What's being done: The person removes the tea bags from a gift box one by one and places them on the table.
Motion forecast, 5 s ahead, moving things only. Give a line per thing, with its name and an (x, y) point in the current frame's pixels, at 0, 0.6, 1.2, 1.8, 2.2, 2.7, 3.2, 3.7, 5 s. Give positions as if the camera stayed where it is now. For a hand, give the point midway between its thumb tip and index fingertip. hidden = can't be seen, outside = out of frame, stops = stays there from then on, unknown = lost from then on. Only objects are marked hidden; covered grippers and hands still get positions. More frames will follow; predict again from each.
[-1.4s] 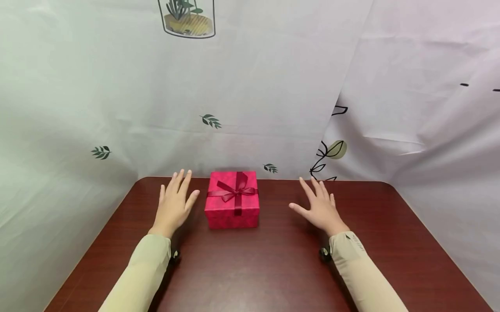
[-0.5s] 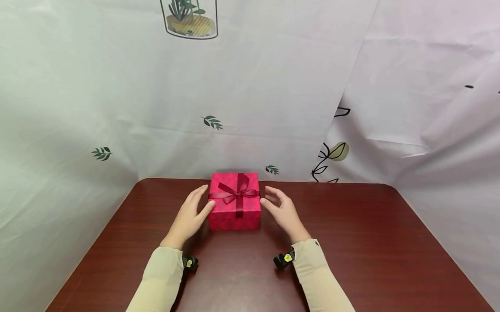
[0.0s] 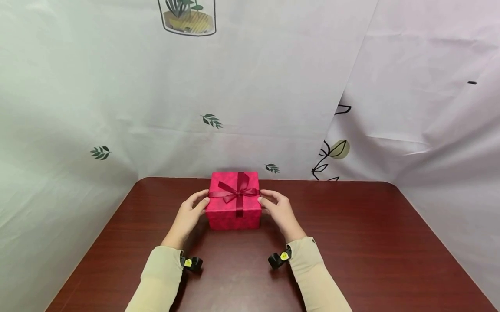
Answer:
red gift box lid with bow: (234, 192) (234, 192) (235, 191) (235, 187) (235, 182) (229, 176) (212, 174) (194, 177) (177, 189)
left hand: (203, 196) (203, 197) (203, 196) (202, 193) (201, 188) (192, 181) (174, 178) (156, 181) unknown
right hand: (256, 196) (256, 198) (257, 197) (257, 194) (260, 188) (257, 185) (238, 191) (216, 194) (184, 202)

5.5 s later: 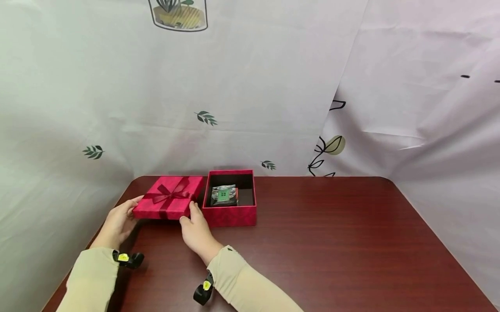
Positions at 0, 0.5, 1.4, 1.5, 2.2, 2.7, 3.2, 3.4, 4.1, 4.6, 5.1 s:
red gift box lid with bow: (170, 196) (176, 201) (181, 201) (180, 201) (158, 198) stops
left hand: (133, 201) (141, 202) (149, 205) (150, 204) (158, 190) (183, 183) (204, 191) (206, 196) (206, 199) unknown
right hand: (180, 209) (183, 213) (184, 215) (183, 214) (187, 214) (217, 193) (237, 177) (237, 177) (226, 182) stops

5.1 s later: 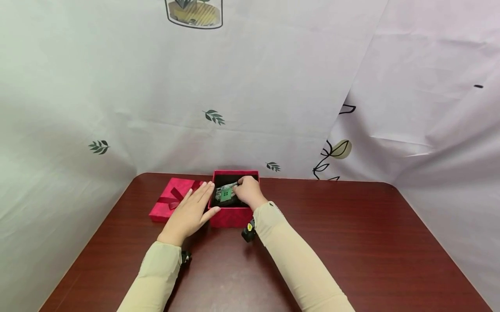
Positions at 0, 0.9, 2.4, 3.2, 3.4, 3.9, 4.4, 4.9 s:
green-label tea bag: (227, 193) (225, 191) (260, 183) (279, 188) (277, 192) (274, 198) stops
right hand: (231, 186) (228, 189) (272, 182) (290, 188) (289, 191) (283, 199) (280, 200) (284, 199)

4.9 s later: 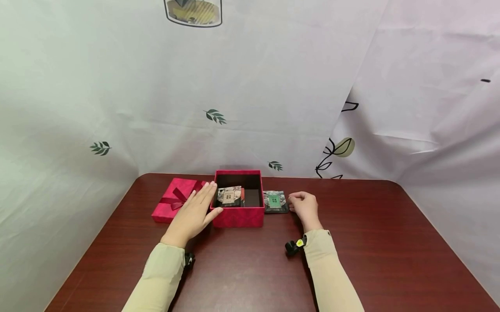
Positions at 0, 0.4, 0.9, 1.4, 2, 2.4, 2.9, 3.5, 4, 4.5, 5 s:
beige-label tea bag: (229, 197) (229, 197) (229, 197) (229, 197) (229, 197) (229, 197) (228, 196) (227, 195) (227, 194) (230, 189) (238, 186)
right hand: (287, 198) (283, 193) (270, 187) (247, 179) (240, 178) (234, 182) (234, 189) (231, 190) (231, 191) (233, 185) (244, 183)

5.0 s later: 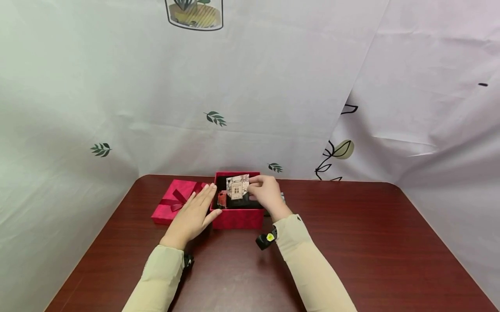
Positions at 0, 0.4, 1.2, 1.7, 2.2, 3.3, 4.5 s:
beige-label tea bag: (238, 188) (248, 186) (280, 184) (295, 186) (302, 195) (300, 203) (300, 204)
right hand: (244, 185) (257, 183) (290, 181) (305, 184) (312, 192) (309, 200) (290, 187)

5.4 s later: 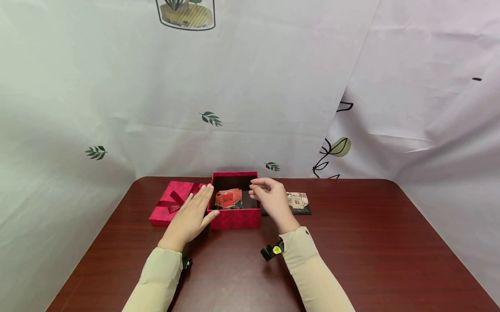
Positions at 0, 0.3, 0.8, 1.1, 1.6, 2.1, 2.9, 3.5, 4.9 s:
red-label tea bag: (228, 199) (228, 199) (228, 199) (228, 199) (225, 199) (225, 198) (224, 197) (225, 193) (263, 181)
right hand: (247, 185) (238, 180) (231, 182) (230, 187) (231, 195) (231, 194) (226, 195) (227, 190) (272, 180)

